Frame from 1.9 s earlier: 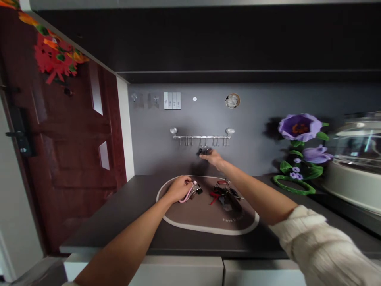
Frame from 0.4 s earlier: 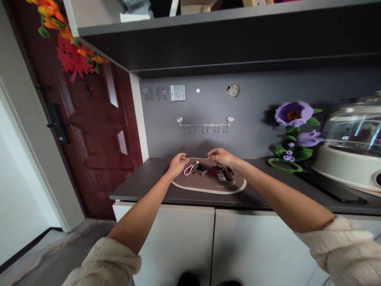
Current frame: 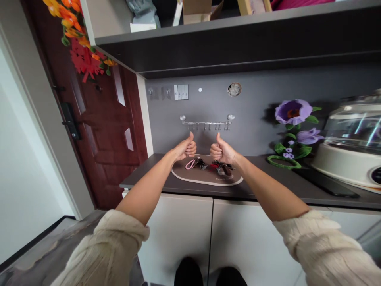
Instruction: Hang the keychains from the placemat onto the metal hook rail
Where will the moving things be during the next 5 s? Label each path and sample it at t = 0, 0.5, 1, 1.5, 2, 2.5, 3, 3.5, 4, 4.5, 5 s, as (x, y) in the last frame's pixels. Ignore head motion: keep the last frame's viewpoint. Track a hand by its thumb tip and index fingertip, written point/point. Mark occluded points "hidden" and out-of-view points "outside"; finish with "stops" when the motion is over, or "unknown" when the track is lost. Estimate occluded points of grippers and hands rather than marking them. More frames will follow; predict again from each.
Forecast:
keychain with pink loop strap: (191, 164) (191, 164) (191, 164) (193, 163) (194, 162) (193, 160) (193, 159) (194, 157) (195, 156) (193, 157) (189, 145)
left hand: (193, 134)/(188, 148) (186, 147)/(185, 163) (194, 151)/(192, 155) (194, 159)/(194, 159) (193, 159)/(193, 160) (192, 155)/(192, 156) (193, 153)/(193, 153) (192, 151)/(194, 152) (192, 154)/(194, 156) (188, 150)/(189, 152) (180, 149)/(182, 152)
right hand: (217, 134)/(220, 150) (223, 147)/(224, 163) (210, 143)/(207, 153) (203, 152)/(202, 150) (202, 155)/(200, 154) (201, 155)/(199, 155) (197, 155)/(197, 156) (200, 152)/(198, 153) (202, 150)/(201, 152) (202, 148)/(202, 151) (195, 135)/(194, 138)

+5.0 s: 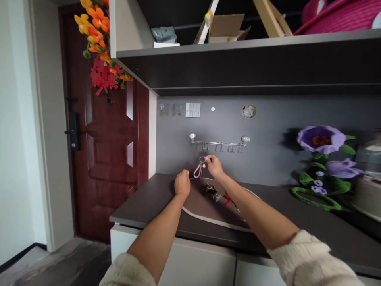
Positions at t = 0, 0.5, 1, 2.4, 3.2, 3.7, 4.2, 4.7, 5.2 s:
keychain with pink loop strap: (199, 168) (195, 157) (197, 160) stops
left hand: (187, 172)/(189, 175) (190, 173)/(192, 175) (190, 173)/(192, 175) (202, 184)/(206, 181) (201, 182)/(203, 183) (200, 177)/(203, 176) (204, 175)/(202, 176) stops
right hand: (206, 157)/(204, 161) (201, 147)/(199, 149) (200, 150)/(199, 151) (215, 185)/(212, 183) (214, 186)/(211, 185) (213, 183)/(210, 181) (209, 180)/(207, 179) (209, 179)/(208, 179) (214, 176)/(214, 178)

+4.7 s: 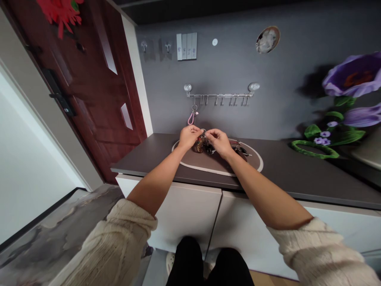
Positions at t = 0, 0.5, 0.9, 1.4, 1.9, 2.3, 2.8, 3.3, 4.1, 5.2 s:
keychain with brown strap: (201, 143) (204, 141) (206, 134) (202, 115) (199, 112) (198, 113) (200, 116) stops
left hand: (204, 130)/(201, 132) (201, 130)/(202, 133) (196, 129)/(197, 134) (195, 130)/(196, 135) (193, 129)/(195, 134) (193, 129)/(195, 133) (193, 129)/(195, 134) (198, 132)/(198, 134) (200, 140)/(202, 139) (201, 140)/(203, 140)
right hand: (206, 133)/(205, 134) (212, 131)/(212, 132) (215, 124)/(214, 126) (209, 107)/(209, 107) (204, 105)/(204, 104) (203, 105)/(203, 104) (204, 109)/(203, 109) (208, 114)/(207, 113) (210, 142)/(210, 142) (211, 138)/(208, 140)

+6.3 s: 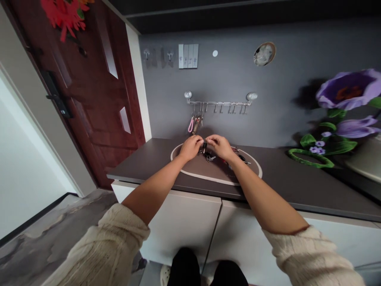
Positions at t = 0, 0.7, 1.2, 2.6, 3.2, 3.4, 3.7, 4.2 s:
bunch of black and silver keys: (204, 148) (204, 145) (206, 123) (204, 120) stops
left hand: (202, 141)/(203, 142) (202, 139)/(203, 142) (197, 138)/(199, 142) (195, 137)/(196, 140) (196, 139)/(197, 141) (197, 141)/(198, 142) (198, 145)/(199, 145) (200, 148)/(201, 148)
right hand: (208, 140)/(205, 141) (207, 139)/(207, 141) (210, 120)/(210, 122) (209, 116)/(207, 116) (213, 124)/(211, 125) (211, 134)/(210, 134) (209, 150)/(208, 150) (211, 154)/(208, 154)

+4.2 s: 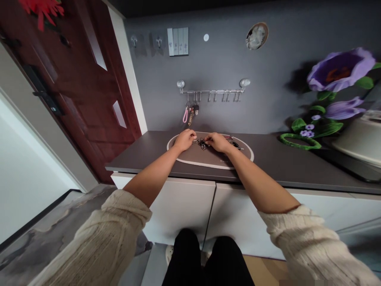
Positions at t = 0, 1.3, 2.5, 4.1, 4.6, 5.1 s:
bunch of black-headed keys: (202, 144) (204, 141) (202, 135) (201, 107) stops
left hand: (195, 137)/(196, 137) (200, 138)/(201, 139) (197, 131)/(199, 133) (194, 128)/(195, 132) stops
right hand: (206, 142)/(204, 142) (207, 135)/(205, 136) (206, 131)/(206, 133) (203, 102)/(202, 103) (204, 104)/(204, 105) (206, 114)/(206, 115)

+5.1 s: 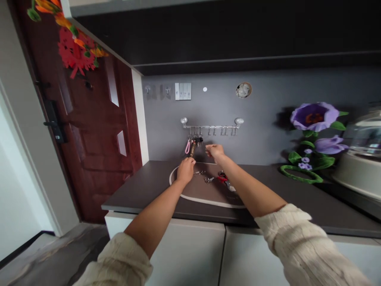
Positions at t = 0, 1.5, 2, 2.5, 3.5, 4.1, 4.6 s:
ring of silver keys: (201, 172) (200, 170) (203, 169) (206, 163) (210, 140) stops
left hand: (194, 162)/(195, 163) (196, 169)/(198, 167) (199, 167)/(200, 166) (201, 165)/(204, 165) (202, 165)/(203, 168) (201, 165)/(203, 169) (204, 169)/(205, 172)
right hand: (206, 147)/(206, 147) (204, 168)/(203, 168) (204, 163)/(203, 164) (208, 158)/(206, 159) (215, 134)/(211, 135) (213, 137)/(210, 137) (214, 148)/(211, 148)

